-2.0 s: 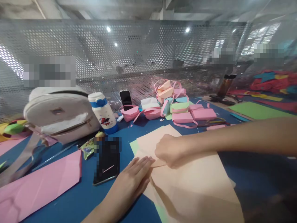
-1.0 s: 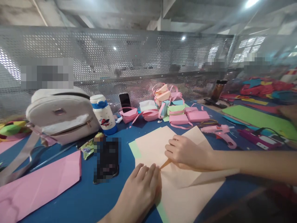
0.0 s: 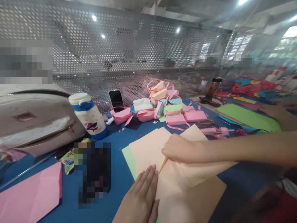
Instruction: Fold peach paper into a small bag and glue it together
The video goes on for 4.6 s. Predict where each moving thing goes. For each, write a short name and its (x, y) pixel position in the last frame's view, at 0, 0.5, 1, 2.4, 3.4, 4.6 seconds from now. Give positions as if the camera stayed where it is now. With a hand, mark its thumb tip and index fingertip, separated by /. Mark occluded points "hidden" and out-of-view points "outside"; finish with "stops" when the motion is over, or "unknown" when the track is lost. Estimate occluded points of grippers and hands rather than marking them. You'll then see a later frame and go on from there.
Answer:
peach paper sheet: (193, 167) (196, 169) (202, 185) (189, 181) (187, 191) (154, 191)
left hand: (152, 196)/(160, 174) (153, 196)/(162, 174) (154, 194)/(164, 178) (140, 176)/(141, 160) (144, 179)/(151, 175) (140, 153)/(138, 157)
right hand: (170, 153)/(169, 155) (176, 153)/(175, 155) (167, 173)/(166, 175) (156, 172)/(158, 169) (158, 169)/(159, 162) (148, 174)/(144, 160)

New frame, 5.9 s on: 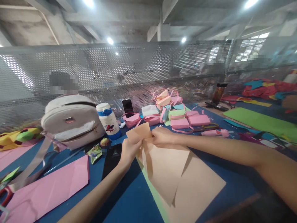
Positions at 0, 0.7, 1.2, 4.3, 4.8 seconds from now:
peach paper sheet: (162, 162) (161, 163) (159, 169) (157, 141) (155, 139)
left hand: (145, 139)/(142, 138) (145, 141)/(143, 139) (148, 144)/(145, 140) (149, 151)/(143, 138) (151, 153)/(147, 139)
right hand: (154, 142)/(155, 141) (154, 143)/(153, 141) (152, 152)/(154, 146) (152, 156)/(149, 155) (156, 153)/(157, 156)

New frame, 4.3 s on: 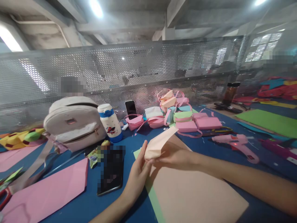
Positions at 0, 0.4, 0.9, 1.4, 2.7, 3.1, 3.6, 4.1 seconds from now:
peach paper sheet: (160, 146) (158, 144) (153, 139) (163, 143) (160, 145) (154, 144) (149, 140) (152, 138)
left hand: (152, 158)/(146, 142) (153, 159)/(149, 143) (151, 155)/(146, 161) (160, 162)/(162, 168) (154, 159)/(159, 176) (151, 157)/(157, 172) (154, 159)/(159, 161) (147, 152)/(147, 163)
right hand: (154, 163)/(151, 162) (160, 161)/(160, 163) (151, 156)/(147, 161) (152, 158)/(156, 168) (150, 157)/(156, 171) (149, 160)/(158, 165) (151, 159)/(146, 158) (152, 165)/(147, 159)

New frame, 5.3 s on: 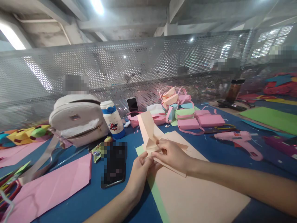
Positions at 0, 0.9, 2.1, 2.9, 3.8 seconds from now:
peach paper sheet: (152, 139) (154, 130) (154, 137) (151, 136) (150, 148)
left hand: (159, 154)/(160, 152) (150, 159)/(154, 141) (153, 153)/(147, 129) (140, 139)/(119, 122) (141, 140)/(137, 140)
right hand: (152, 153)/(157, 159) (156, 147)/(150, 150) (157, 146)/(152, 148) (161, 131)/(157, 128) (159, 137)/(154, 136)

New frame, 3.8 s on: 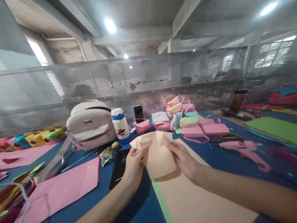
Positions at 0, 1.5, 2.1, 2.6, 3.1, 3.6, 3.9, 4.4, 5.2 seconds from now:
peach paper sheet: (157, 153) (166, 161) (166, 164) (166, 165) (166, 167) (167, 168) (168, 169) (167, 164) (168, 158)
left hand: (149, 145)/(144, 145) (153, 156)/(154, 138) (153, 154)/(157, 137) (154, 154)/(157, 137) (153, 152)/(159, 139) (154, 153)/(161, 141) (154, 153)/(163, 143) (155, 154)/(156, 137) (153, 153)/(152, 135)
right hand: (166, 143)/(160, 141) (165, 145)/(157, 143) (163, 145)/(155, 147) (163, 148)/(154, 146) (161, 150)/(155, 149) (158, 154)/(154, 151) (158, 156)/(154, 153) (162, 148)/(158, 148) (165, 141)/(164, 141)

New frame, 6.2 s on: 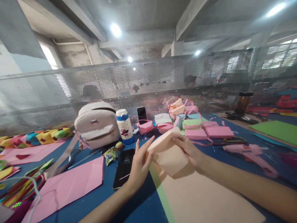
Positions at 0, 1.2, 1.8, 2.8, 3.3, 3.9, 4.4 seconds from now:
peach paper sheet: (168, 153) (162, 154) (163, 152) (164, 153) (170, 139) (172, 141) (168, 146)
left hand: (153, 150)/(156, 138) (149, 148)/(148, 148) (148, 146)/(144, 139) (148, 146)/(150, 145) (155, 151)/(150, 139) (162, 159)/(167, 149) (164, 162)/(167, 149)
right hand: (171, 138)/(169, 138) (169, 142)/(166, 141) (169, 142)/(166, 139) (170, 141)/(165, 138) (173, 136)/(170, 134) (164, 156)/(163, 161) (167, 164)/(162, 166)

